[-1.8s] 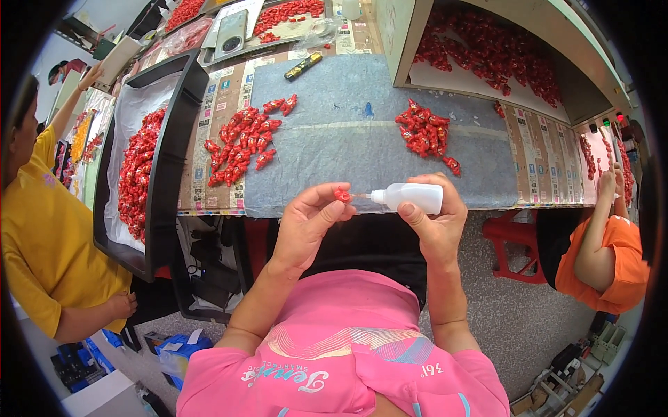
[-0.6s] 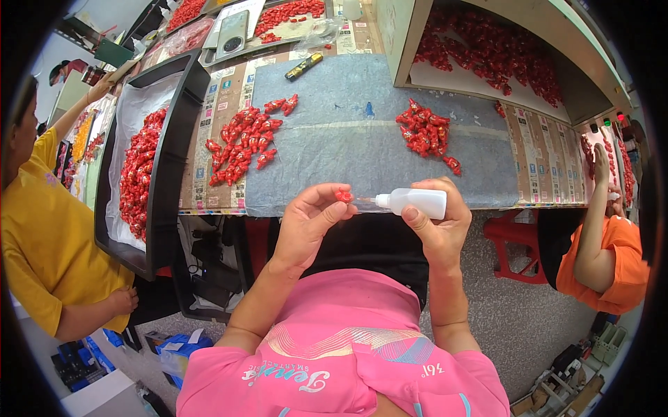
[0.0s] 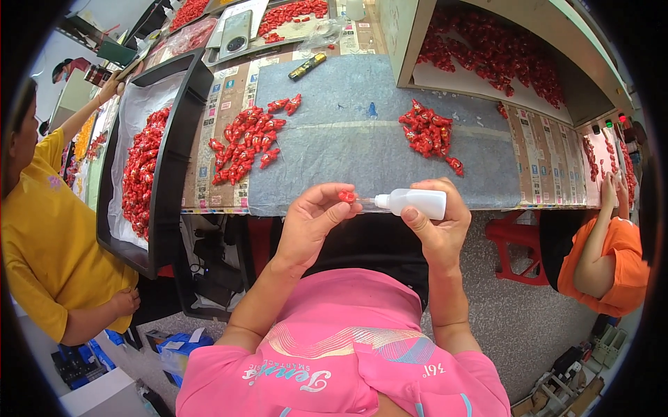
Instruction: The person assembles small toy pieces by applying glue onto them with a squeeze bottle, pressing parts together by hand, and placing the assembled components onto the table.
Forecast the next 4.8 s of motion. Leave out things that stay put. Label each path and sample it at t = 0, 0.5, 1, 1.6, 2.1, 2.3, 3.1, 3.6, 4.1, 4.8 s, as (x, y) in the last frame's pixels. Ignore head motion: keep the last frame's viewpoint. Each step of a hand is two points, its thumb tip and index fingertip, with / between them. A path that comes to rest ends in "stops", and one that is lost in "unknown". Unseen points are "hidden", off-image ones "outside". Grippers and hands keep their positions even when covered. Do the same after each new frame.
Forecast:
white squeeze glue bottle: (415, 202) (418, 198) (372, 151) (365, 150) stops
red toy figure: (348, 196) (347, 196) (332, 198) (333, 204) (334, 208) (342, 208) (350, 203) (352, 211) (356, 216) (361, 222)
tiny red toy part: hidden hidden hidden hidden hidden hidden (393, 177) (366, 212) (363, 214) (365, 220)
left hand: (345, 204)/(348, 188) (344, 205)/(348, 189) (334, 207)/(332, 187) (337, 214)/(333, 194) (336, 217)/(332, 199) (341, 218)/(339, 199) (351, 213)/(351, 194) (354, 221)/(349, 204) (361, 224)/(355, 209) (359, 223)/(357, 216)
right hand: (401, 211)/(416, 189) (404, 206)/(418, 184) (364, 163)/(374, 140) (445, 84)/(435, 71) (429, 66)/(422, 57) (422, 61)/(416, 52) (402, 183)/(398, 175) (371, 220)/(369, 210) (371, 223)/(370, 212) (374, 225)/(371, 217)

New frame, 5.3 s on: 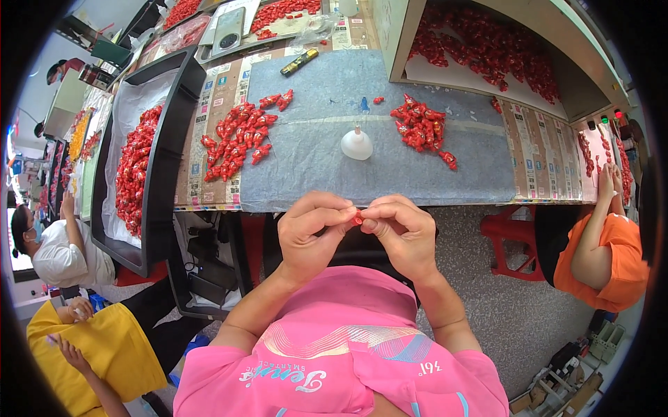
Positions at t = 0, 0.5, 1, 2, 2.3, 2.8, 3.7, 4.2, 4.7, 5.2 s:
red toy figure: (357, 219) (359, 214) (359, 218) (356, 219) (348, 214) (344, 211) (293, 159) stops
tiny red toy part: (378, 100) (378, 100) (378, 100) (378, 100) (378, 100) (378, 100) (378, 100) (383, 126) (388, 153) (388, 150)
left hand: (354, 219)/(353, 213) (354, 225)/(354, 207) (349, 225)/(345, 210) (349, 226)/(343, 212) (341, 221)/(333, 206) (338, 218)/(331, 206) (294, 167)/(287, 158) (291, 165)/(287, 158) (311, 181)/(310, 174) (321, 188)/(321, 182)
right hand: (366, 222)/(365, 213) (373, 220)/(374, 209) (372, 224)/(373, 211) (368, 226)/(366, 216) (362, 219)/(359, 207) (356, 214)/(353, 203) (402, 132)/(396, 117) (384, 101)/(379, 103) (394, 157)/(393, 149) (433, 159)/(437, 141)

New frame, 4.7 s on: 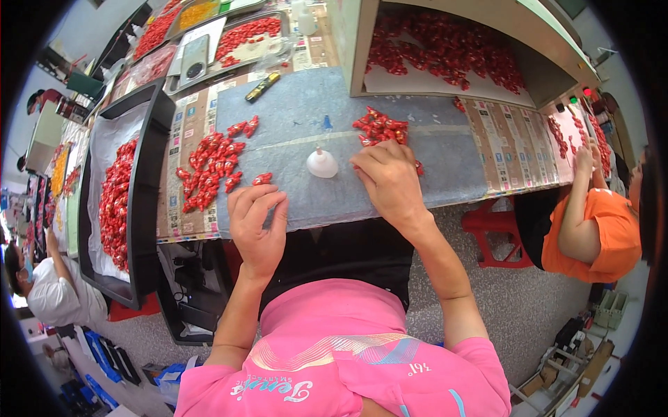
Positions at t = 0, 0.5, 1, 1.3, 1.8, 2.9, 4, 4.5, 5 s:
white squeeze glue bottle: (322, 163) (322, 163) (322, 163) (322, 163) (322, 163) (375, 203) (382, 207) stops
red toy figure: hidden hidden hidden hidden (352, 206) (308, 206) (315, 208) stops
left hand: (284, 203)/(282, 197) (294, 208)/(293, 203) (320, 221)/(318, 215) (336, 228)/(337, 222) (353, 218)/(353, 197) (306, 214)/(306, 198) (306, 215)/(315, 198) stops
right hand: (362, 171)/(360, 163) (401, 168)/(402, 149) (384, 165)/(387, 146) (390, 160)/(392, 145) (358, 220)/(359, 208) (366, 213)/(378, 187) (377, 211)/(382, 195) stops

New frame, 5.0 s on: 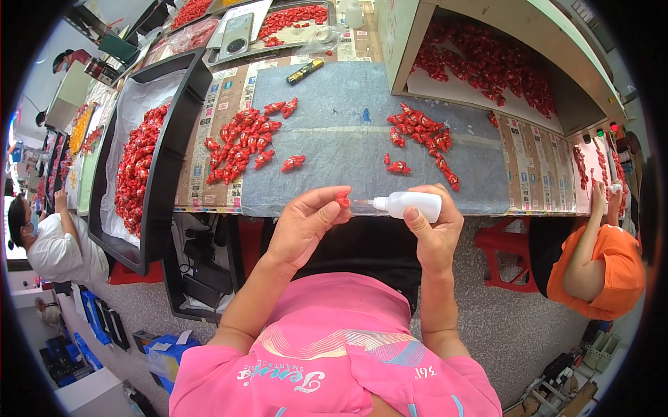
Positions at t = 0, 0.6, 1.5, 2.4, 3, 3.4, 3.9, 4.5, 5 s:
white squeeze glue bottle: (411, 205) (411, 211) (407, 212) (407, 210) (359, 164) (328, 153) stops
tiny red toy part: (386, 158) (386, 158) (386, 158) (386, 158) hidden hidden hidden (350, 215) (356, 221)
red toy figure: (342, 200) (341, 202) (340, 206) (340, 204) (320, 204) (310, 208) (326, 208) (342, 218) (352, 223)
left hand: (335, 204)/(345, 190) (340, 212)/(340, 195) (340, 215)/(339, 198) (341, 214)/(342, 198) (318, 213)/(316, 197) (310, 219)/(306, 202) (326, 218)/(321, 200) (344, 225)/(340, 213) (347, 228)/(344, 220)
right hand: (406, 210)/(412, 194) (404, 214)/(412, 199) (399, 216)/(408, 200) (400, 214)/(408, 198) (347, 171)/(361, 153) (352, 161)/(356, 138) (374, 165)/(374, 158) (352, 224)/(356, 212) (361, 227)/(361, 218)

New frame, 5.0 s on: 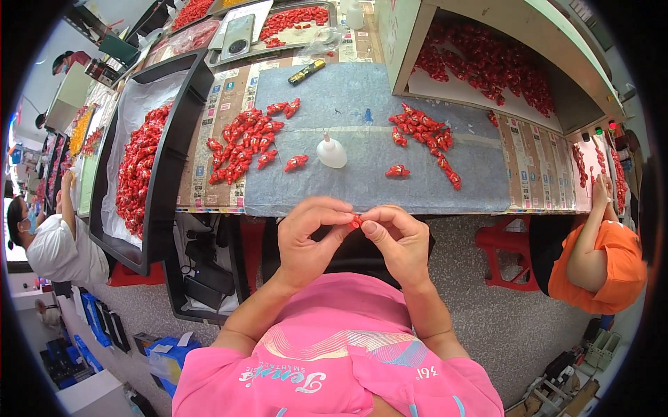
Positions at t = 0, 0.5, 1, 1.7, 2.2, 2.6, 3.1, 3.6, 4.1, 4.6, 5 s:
white squeeze glue bottle: (331, 152) (331, 152) (331, 152) (331, 152) (331, 152) (331, 152) (331, 152) (331, 152) (375, 167) (421, 206) (422, 204)
red toy figure: (355, 222) (353, 225) (353, 225) (331, 209) (273, 174) stops
red toy figure: (397, 171) (397, 171) (397, 171) (397, 171) (397, 171) (396, 172) (372, 213) (337, 214) (319, 195) (347, 201) (352, 204)
left hand: (350, 226)/(347, 219) (350, 229)/(347, 225) (345, 230)/(342, 222) (323, 213)/(319, 208) (268, 187)/(267, 182) (291, 202)/(292, 198) (359, 224)/(361, 209) (343, 223)/(344, 209) (319, 204)/(330, 189) (340, 207)/(347, 192) (341, 210)/(351, 198)
right hand: (364, 226)/(364, 217) (361, 227)/(362, 220) (362, 230)/(363, 220) (356, 221)/(356, 209) (407, 184)/(408, 176) (398, 183)/(401, 166) (368, 224)/(377, 203) (362, 188)/(370, 159) (363, 180)/(371, 151) (405, 218)/(420, 195) (414, 209)/(420, 194)

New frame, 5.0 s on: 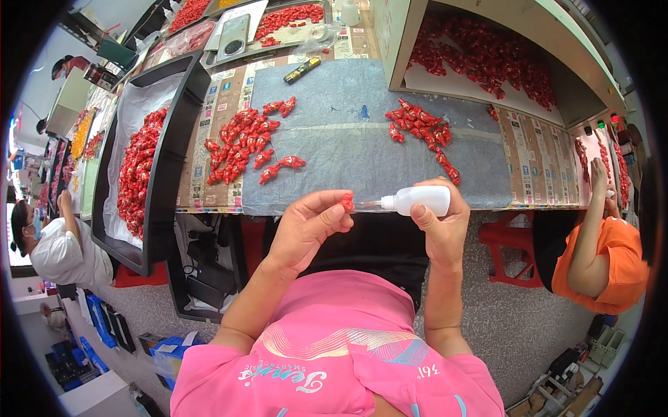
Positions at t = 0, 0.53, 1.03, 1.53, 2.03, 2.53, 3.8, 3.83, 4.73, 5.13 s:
white squeeze glue bottle: (420, 201) (417, 202) (415, 204) (416, 206) (414, 207) (410, 207) (361, 156) stops
red toy figure: (347, 202) (347, 203) (345, 204) (343, 205) (345, 207) (345, 206) (332, 210) (332, 210) (352, 222) (350, 221)
left hand: (338, 208)/(348, 196) (338, 209)/(348, 196) (338, 210)/(346, 196) (343, 215)/(342, 200) (345, 218)/(342, 201) (344, 216)/(345, 201) (333, 221)/(332, 205) (333, 221)/(331, 205) (351, 234)/(350, 216) (350, 233)/(348, 215)
right hand: (411, 206)/(418, 190) (409, 207)/(415, 191) (407, 208)/(412, 194) (408, 210)/(415, 196) (406, 212)/(413, 197) (402, 211)/(408, 196) (359, 168)/(371, 149) (355, 168)/(367, 147) (447, 76)/(442, 67) (436, 76)/(430, 67)

